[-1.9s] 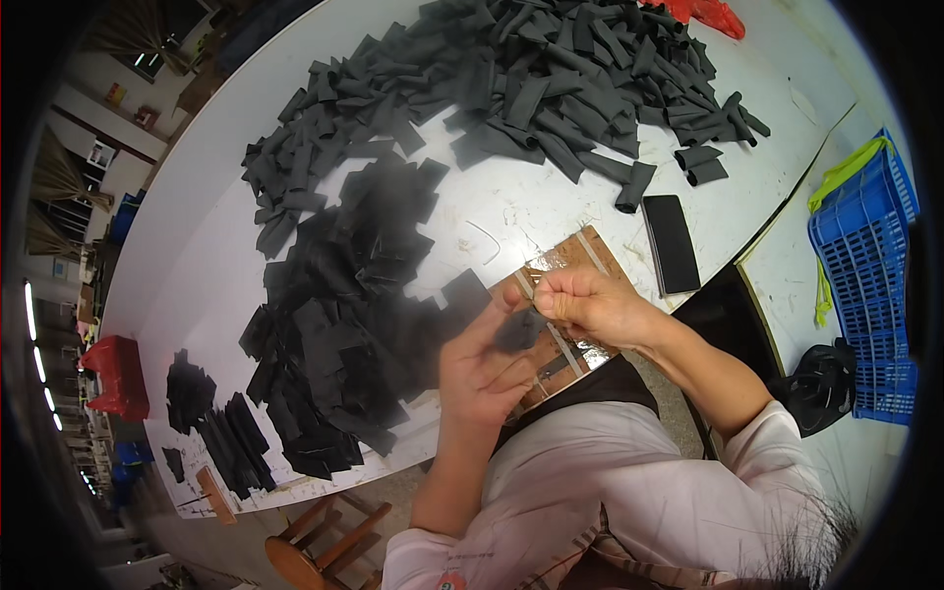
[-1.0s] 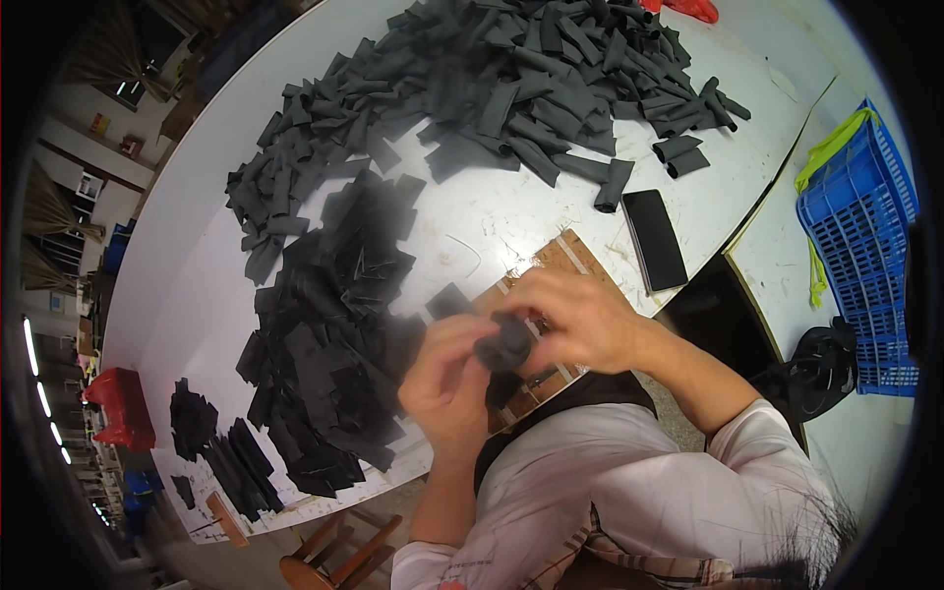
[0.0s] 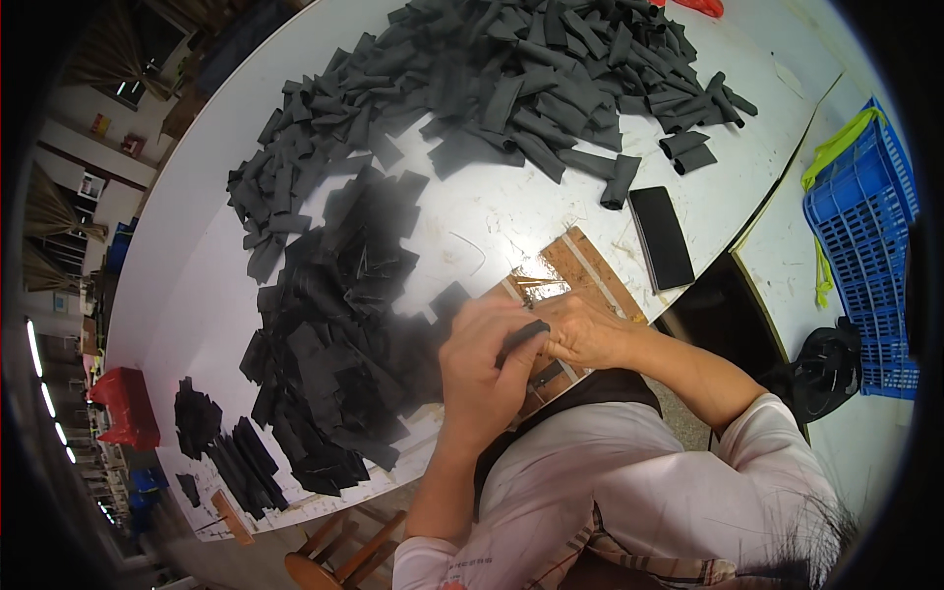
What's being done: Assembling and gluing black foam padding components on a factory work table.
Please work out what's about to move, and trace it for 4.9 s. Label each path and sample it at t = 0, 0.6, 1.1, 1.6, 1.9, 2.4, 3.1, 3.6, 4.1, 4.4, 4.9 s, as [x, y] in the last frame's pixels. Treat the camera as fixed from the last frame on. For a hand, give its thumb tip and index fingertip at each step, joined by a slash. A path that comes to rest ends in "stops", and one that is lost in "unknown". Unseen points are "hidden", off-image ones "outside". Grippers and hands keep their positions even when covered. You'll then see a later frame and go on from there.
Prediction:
black fabric sleeve: [522, 338] [494, 352] [495, 211] hidden hidden hidden hidden hidden hidden hidden hidden
black fabric sleeve: hidden hidden hidden [490, 364] [491, 365] [508, 348] [531, 423] [515, 376] [515, 340] [519, 353] [492, 357]
left hand: [536, 341]/[532, 331] [442, 351]/[455, 344] [471, 338]/[465, 330] [476, 347]/[470, 341] [495, 382]/[492, 379] [495, 392]/[490, 376] [534, 446]/[533, 395] [492, 386]/[482, 373] [483, 332]/[503, 293] [482, 352]/[492, 307] [460, 354]/[480, 314]
right hand: [533, 343]/[530, 331] [523, 363]/[538, 346] [508, 244]/[517, 262] [528, 382]/[536, 375] [506, 392]/[508, 372] [525, 386]/[525, 374] [535, 406]/[541, 408] [533, 371]/[541, 373] [523, 318]/[545, 335] [502, 321]/[521, 336] [504, 326]/[514, 339]

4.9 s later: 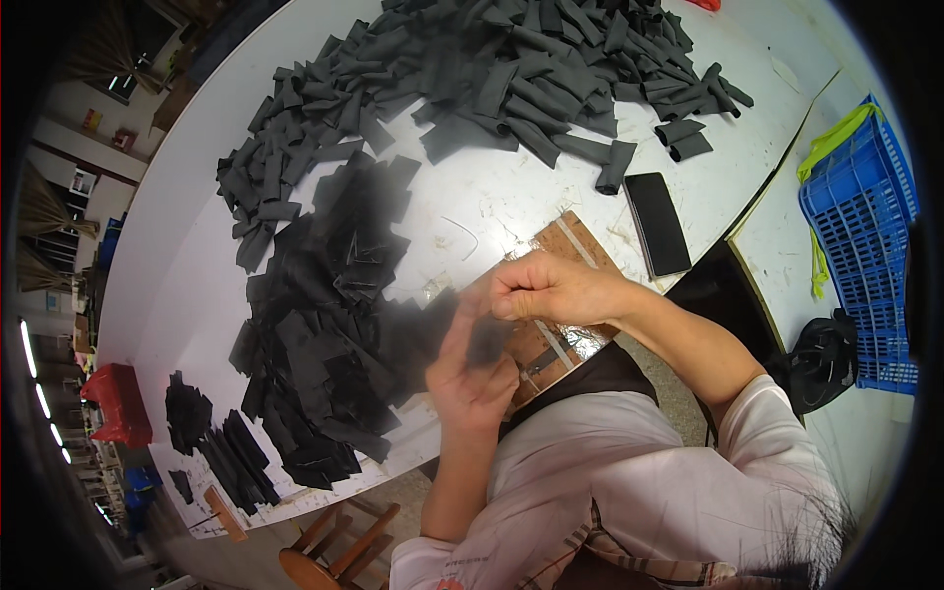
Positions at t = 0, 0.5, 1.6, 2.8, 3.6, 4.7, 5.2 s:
black fabric sleeve: [488, 339] [507, 326] [524, 325] [487, 308] hidden [553, 80] [553, 80]
black fabric sleeve: hidden hidden hidden hidden [498, 353] [525, 380] [516, 348]
left hand: [454, 337]/[475, 295] [498, 336]/[491, 317] [536, 330]/[531, 312] [465, 345]/[464, 332] [506, 379]/[500, 374] [511, 421]/[511, 368] [491, 380]/[494, 367]
right hand: [501, 306]/[511, 321] [521, 308]/[522, 288] [536, 325]/[535, 318] [519, 318]/[541, 306] [514, 384]/[509, 363] [526, 382]/[535, 389] [523, 373]/[539, 378]

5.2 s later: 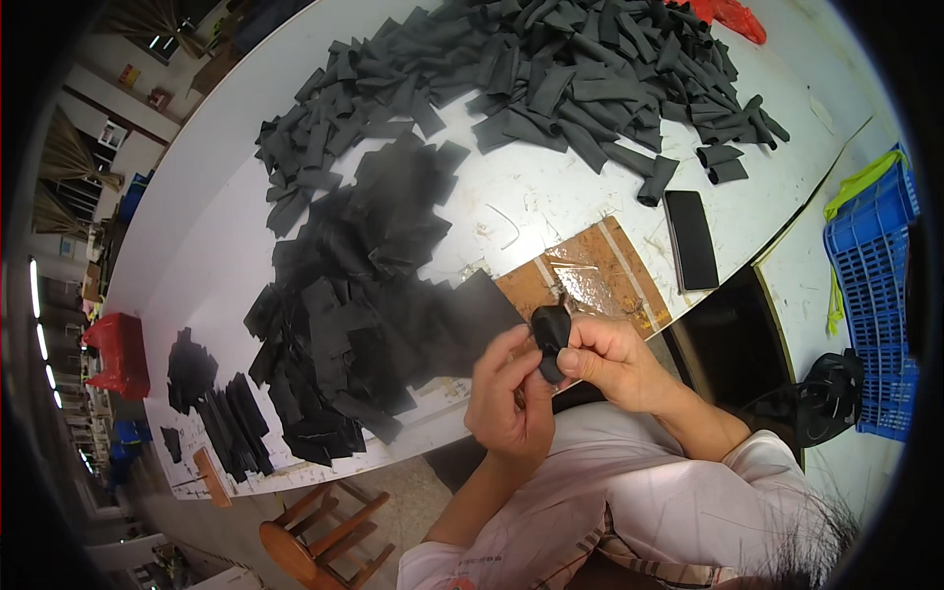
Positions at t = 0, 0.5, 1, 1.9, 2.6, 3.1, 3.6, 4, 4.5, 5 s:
black fabric sleeve: [550, 339] [551, 411] [540, 311] [510, 321] [535, 319] [524, 302] [571, 120] stops
black fabric sleeve: hidden hidden hidden hidden hidden hidden [489, 307] [501, 341] [539, 317] [524, 318]
left hand: [526, 365]/[532, 351] [536, 398]/[566, 372] [523, 304]/[540, 274] [512, 321]/[512, 305] [522, 317]/[524, 296] [496, 316]/[490, 302] [515, 337]/[513, 332] [531, 355]/[527, 356] [519, 357]/[511, 340] [517, 363]/[497, 343]
right hand: [558, 362]/[572, 369] [574, 368]/[569, 375] [557, 291]/[564, 311] [569, 326]/[575, 307] [579, 314]/[577, 308] [581, 300]/[573, 302] [567, 354]/[577, 356] [544, 359]/[544, 348] [543, 359]/[546, 353] [546, 354]/[547, 369]

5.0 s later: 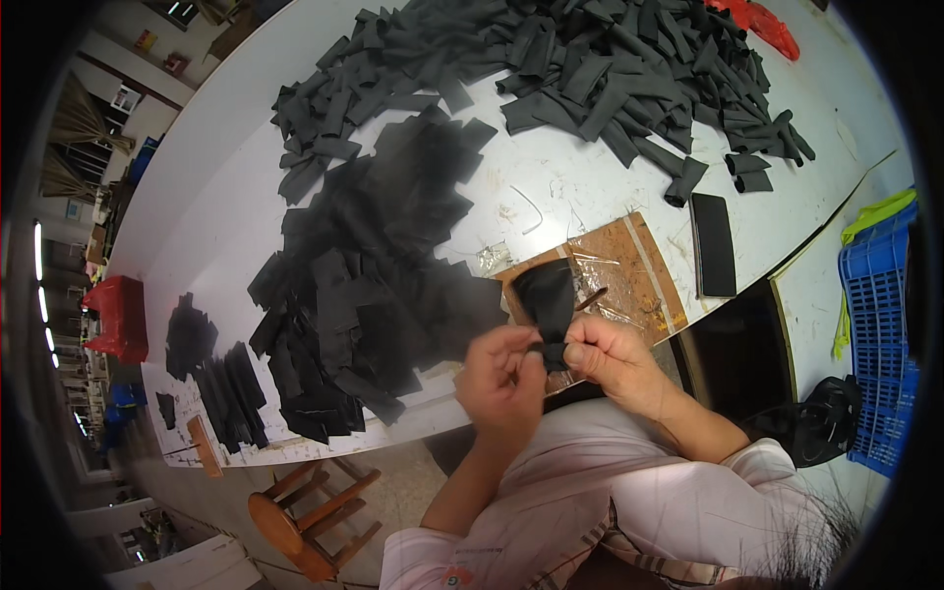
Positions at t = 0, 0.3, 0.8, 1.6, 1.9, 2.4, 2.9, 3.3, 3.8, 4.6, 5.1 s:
black fabric sleeve: [549, 307] [570, 417] [585, 358] [603, 330] [573, 309] [564, 310] [588, 302] [570, 302] [569, 308] hidden hidden
black fabric sleeve: hidden hidden hidden hidden hidden hidden hidden hidden hidden [475, 300] [523, 347]
left hand: [536, 353]/[519, 331] [575, 434]/[583, 364] [559, 342]/[560, 326] [591, 322]/[586, 280] [564, 300]/[556, 270] [568, 303]/[567, 291] [611, 302]/[608, 280] [551, 288]/[554, 271] [535, 293]/[538, 292] [491, 324]/[483, 317] [511, 353]/[510, 346]
right hand: [568, 347]/[567, 362] [581, 382]/[581, 387] [607, 335]/[608, 331] [589, 284]/[592, 304] [580, 284]/[582, 295] [590, 317]/[592, 300] [593, 317]/[588, 306] [587, 315]/[595, 301] [574, 326]/[588, 313] [571, 353]/[573, 355] [529, 360]/[530, 342]

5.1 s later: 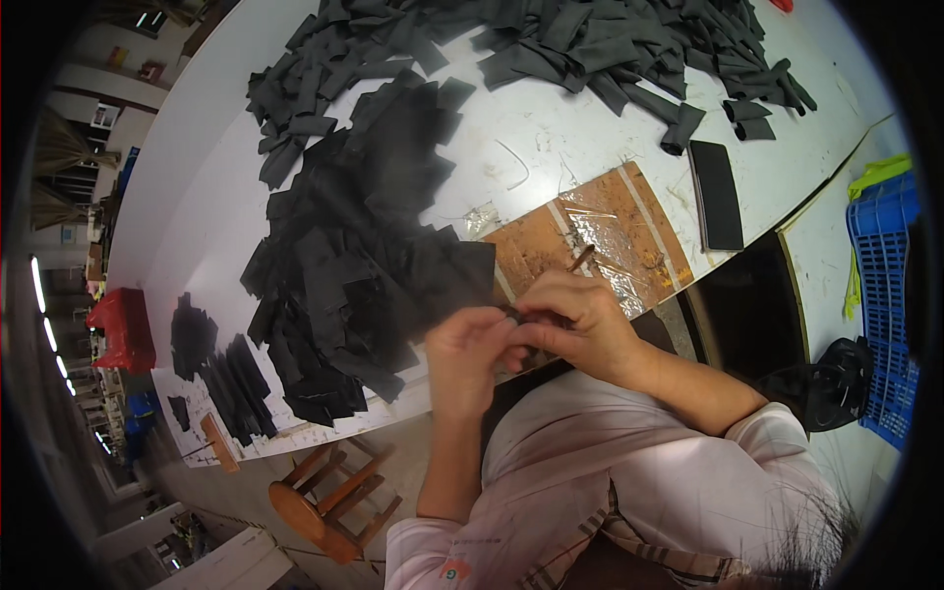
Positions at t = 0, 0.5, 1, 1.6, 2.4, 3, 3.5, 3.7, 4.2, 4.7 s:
black fabric sleeve: [513, 316] [501, 292] [509, 279] [541, 349] [582, 429] [531, 243] [567, 276] [547, 280] [571, 258] [541, 252]
left hand: [501, 323]/[500, 315] [499, 320]/[489, 296] [507, 310]/[503, 299] [542, 379]/[530, 312] [552, 374]/[586, 314] [503, 232]/[518, 196] [556, 278]/[548, 238] [522, 274]/[542, 228] [562, 270]/[549, 230] [560, 262]/[556, 238]
right hand: [520, 330]/[520, 310] [532, 309]/[530, 305] [531, 319]/[540, 329] [554, 342]/[563, 340] [616, 345]/[626, 337] [555, 218]/[572, 251] [569, 245]/[577, 263] [561, 246]/[570, 263] [572, 231]/[574, 242] [578, 269]/[585, 259]

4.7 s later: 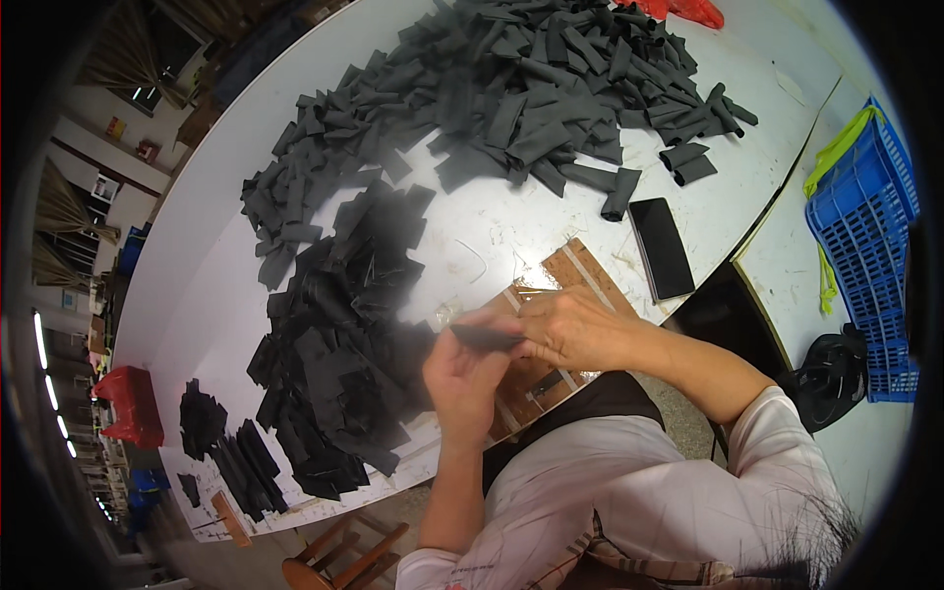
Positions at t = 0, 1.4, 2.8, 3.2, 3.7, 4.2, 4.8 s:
black fabric sleeve: hidden [449, 359] [452, 384] [439, 382] [440, 383] [450, 373] [488, 406]
left hand: [496, 345]/[493, 326] [467, 372]/[444, 364] [457, 402]/[455, 399] [454, 401]/[449, 401] [449, 399]/[445, 398] [454, 404]/[440, 387] [487, 418]/[476, 390]
right hand: [521, 346]/[528, 336] [542, 235]/[546, 242] [478, 383]/[486, 366] [463, 402]/[462, 397] [463, 401]/[459, 391] [463, 396]/[469, 399] [499, 402]/[502, 401]

